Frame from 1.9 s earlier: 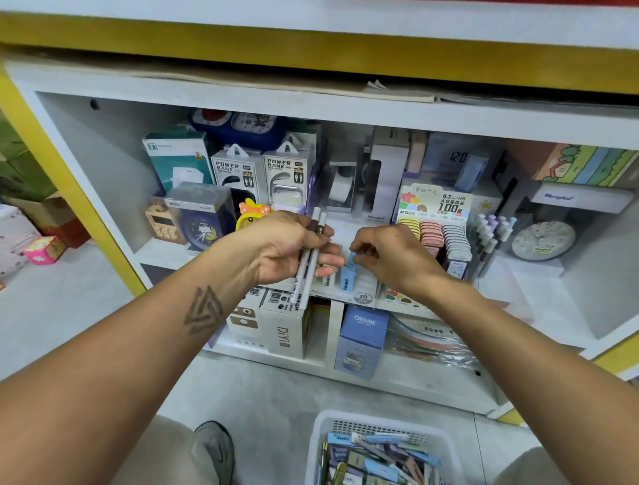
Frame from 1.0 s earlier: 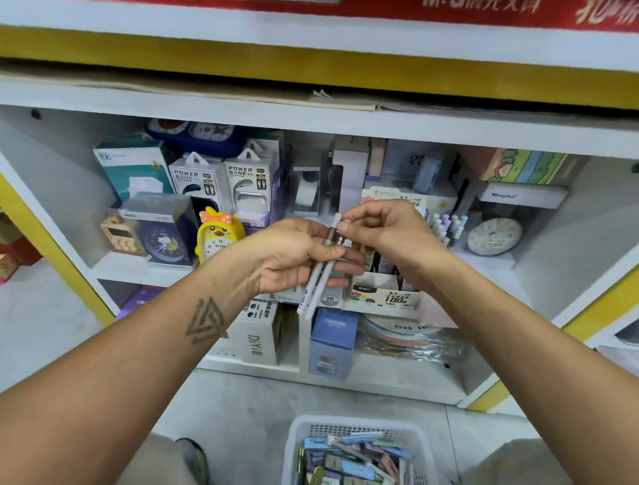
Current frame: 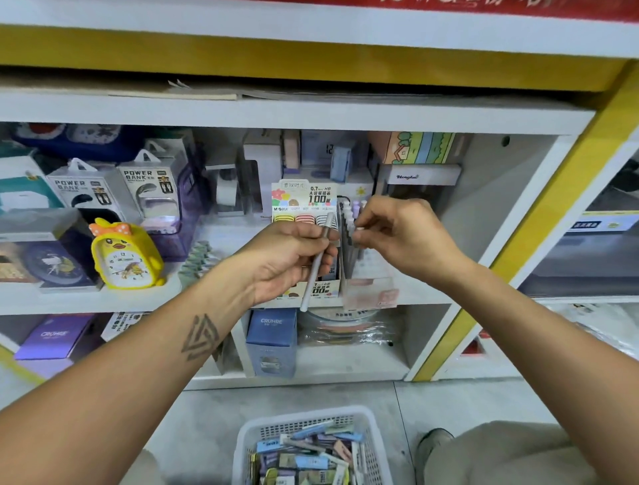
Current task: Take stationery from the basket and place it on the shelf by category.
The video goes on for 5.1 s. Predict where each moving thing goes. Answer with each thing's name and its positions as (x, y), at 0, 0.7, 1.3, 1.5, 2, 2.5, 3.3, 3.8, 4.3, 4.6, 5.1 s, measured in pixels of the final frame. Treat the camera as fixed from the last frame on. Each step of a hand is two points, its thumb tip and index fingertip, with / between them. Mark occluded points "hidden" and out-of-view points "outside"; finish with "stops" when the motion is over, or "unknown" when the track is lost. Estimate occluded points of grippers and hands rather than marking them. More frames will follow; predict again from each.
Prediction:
white mechanical pencil: (316, 263) (340, 263) (374, 241) (371, 244) hidden hidden hidden hidden hidden hidden hidden
bunch of assorted stationery: hidden hidden hidden hidden hidden hidden hidden hidden (301, 484) outside outside
blue eraser: hidden hidden hidden hidden hidden hidden hidden (311, 484) outside (318, 483) (306, 465)
left hand: (326, 249)/(337, 242) (360, 242)/(351, 231) (343, 251)/(361, 215) (342, 250)/(361, 214) (321, 256)/(335, 237) (260, 474)/(261, 457) outside/(284, 456) outside/(288, 450) outside/(295, 474) outside outside
right hand: (354, 236)/(360, 232) (359, 216)/(357, 209) (382, 216)/(388, 213) (378, 224)/(381, 223) (365, 235)/(348, 229) (332, 461)/(325, 450) outside/(327, 459) outside/(335, 443) (334, 483)/(325, 438) (339, 471)/(328, 439) (349, 458)/(343, 431)

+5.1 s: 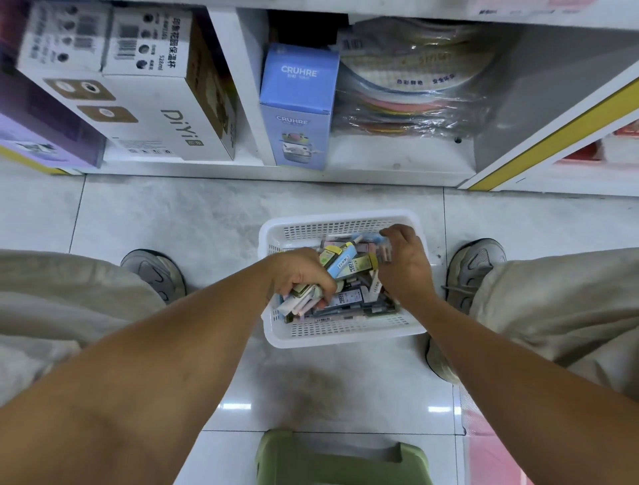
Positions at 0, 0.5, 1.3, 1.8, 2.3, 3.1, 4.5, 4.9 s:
bunch of assorted stationery: (318, 279) (311, 274) (337, 238) (346, 236) (349, 115) hidden outside outside
yellow pencil lead case: (357, 265) (374, 268) (376, 256) (378, 248) (422, 172) outside hidden hidden
blue eraser: (341, 260) (328, 259) (349, 217) (361, 215) (382, 69) hidden outside hidden
green eraser: hidden hidden (351, 254) (359, 246) (368, 152) hidden outside outside
left hand: (327, 307)/(325, 300) (318, 306)/(320, 294) (348, 273)/(356, 255) (363, 266)/(365, 251) (372, 186)/(376, 152) outside outside outside
right hand: (387, 257)/(383, 232) (386, 251)/(381, 238) (400, 247)/(383, 237) (401, 241)/(383, 228) (468, 115)/(447, 95) unknown

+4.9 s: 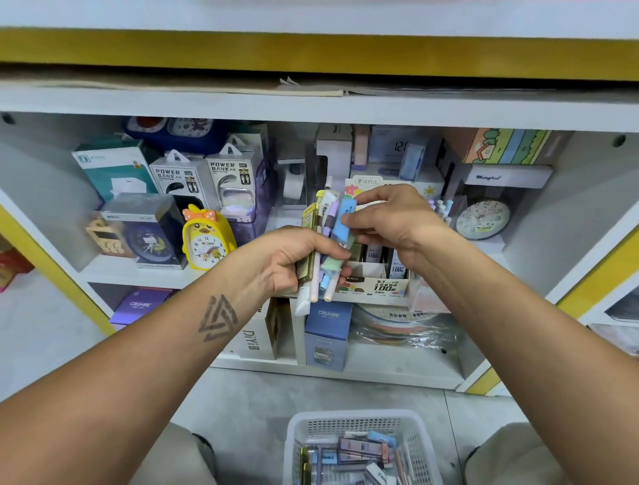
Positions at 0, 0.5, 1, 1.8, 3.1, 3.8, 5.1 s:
bunch of assorted stationery: (321, 247) (270, 223) (241, 228) (237, 237) (306, 242) (320, 231) (217, 221)
blue eraser: (343, 219) (336, 219) (315, 231) (305, 257) hidden hidden hidden
green eraser: (334, 259) (283, 224) (252, 231) (250, 239) (323, 248) (391, 219) (291, 216)
pale pink mechanical pencil: hidden (283, 246) (252, 252) (252, 259) (322, 263) (336, 245) (235, 234)
blue mechanical pencil: hidden (279, 239) (247, 244) (247, 249) (317, 249) (330, 240) (229, 227)
left hand: (345, 264)/(348, 259) (294, 238)/(294, 233) (262, 246)/(267, 241) (262, 253)/(265, 249) (334, 251)/(339, 250) (343, 234)/(349, 238) (239, 227)/(246, 231)
right hand: (343, 219)/(353, 202) (342, 214)/(353, 211) (331, 228)/(324, 220) (315, 244)/(311, 244) (331, 237)/(335, 238) (384, 218)/(388, 209) (303, 204)/(302, 201)

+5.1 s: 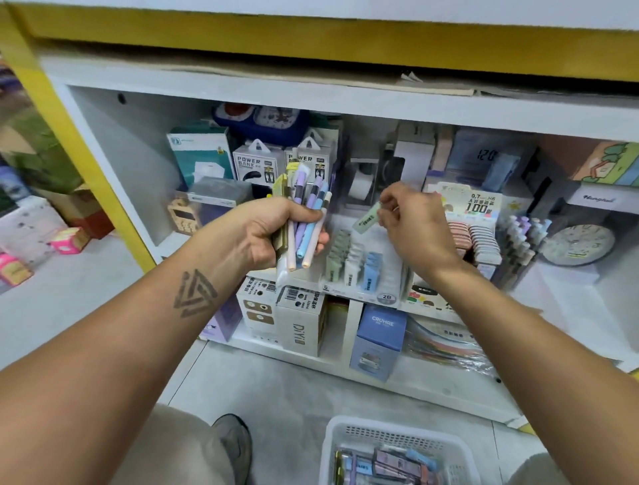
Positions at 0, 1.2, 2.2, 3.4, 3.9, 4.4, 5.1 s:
bunch of assorted stationery: (301, 215) (299, 223) (364, 232) (463, 250) (464, 247) (469, 248) (488, 257)
green eraser: (368, 218) (344, 230) hidden hidden hidden hidden hidden
pale pink mechanical pencil: (316, 230) (317, 236) (382, 248) (579, 261) (567, 245) (555, 248) hidden
blue mechanical pencil: (312, 222) (311, 229) (377, 240) (476, 260) (478, 258) (485, 257) (504, 264)
left hand: (322, 223)/(327, 228) (321, 230)/(326, 235) (388, 239)/(394, 244) (487, 262)/(495, 266) (494, 261)/(493, 263) (504, 264)/(497, 263) (525, 269)/(521, 272)
right hand: (383, 207)/(382, 203) (355, 220)/(350, 225) (393, 219)/(391, 218) (603, 232)/(602, 227) (586, 235)/(589, 236) (588, 231)/(577, 238) (531, 227)/(533, 223)

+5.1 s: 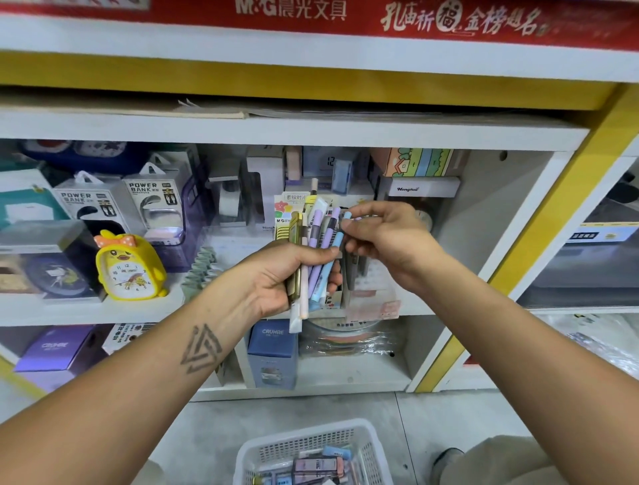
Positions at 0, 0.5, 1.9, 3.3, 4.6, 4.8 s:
bunch of assorted stationery: (312, 255) (307, 250) (292, 241) (179, 235) (133, 257) (134, 258)
blue mechanical pencil: (330, 258) (387, 230) hidden hidden hidden hidden
white eraser: hidden hidden (313, 266) (264, 250) (217, 261) (215, 265)
purple mechanical pencil: hidden (313, 254) (301, 243) (193, 233) (144, 262) (146, 263)
left hand: (339, 261)/(342, 262) (331, 257)/(333, 259) (319, 250)/(323, 242) (209, 242)/(204, 237) (162, 275)/(160, 272) (166, 275)/(165, 274)
right hand: (347, 222)/(351, 218) (397, 214)/(400, 208) (313, 262)/(315, 233) (281, 235)/(268, 227) (225, 252)/(216, 255) (221, 250)/(206, 246)

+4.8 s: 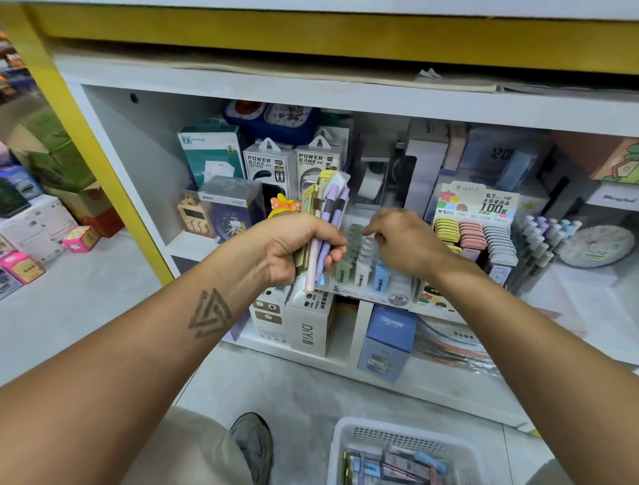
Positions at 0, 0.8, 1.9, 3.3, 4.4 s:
bunch of assorted stationery: (321, 225) (389, 224) (322, 220) (428, 235) (505, 261)
white eraser: hidden (432, 222) (374, 230) hidden hidden
pale pink mechanical pencil: hidden hidden hidden (517, 209) (580, 258)
purple mechanical pencil: (330, 232) (400, 225) (332, 222) (439, 236) (516, 265)
left hand: (344, 247)/(346, 246) (414, 237)/(421, 238) (341, 239)/(343, 233) (458, 252)/(454, 245) (530, 271)/(534, 271)
right hand: (378, 232)/(362, 225) (452, 217)/(452, 202) (393, 223)/(380, 216) (550, 184)/(547, 170) (595, 247)/(593, 244)

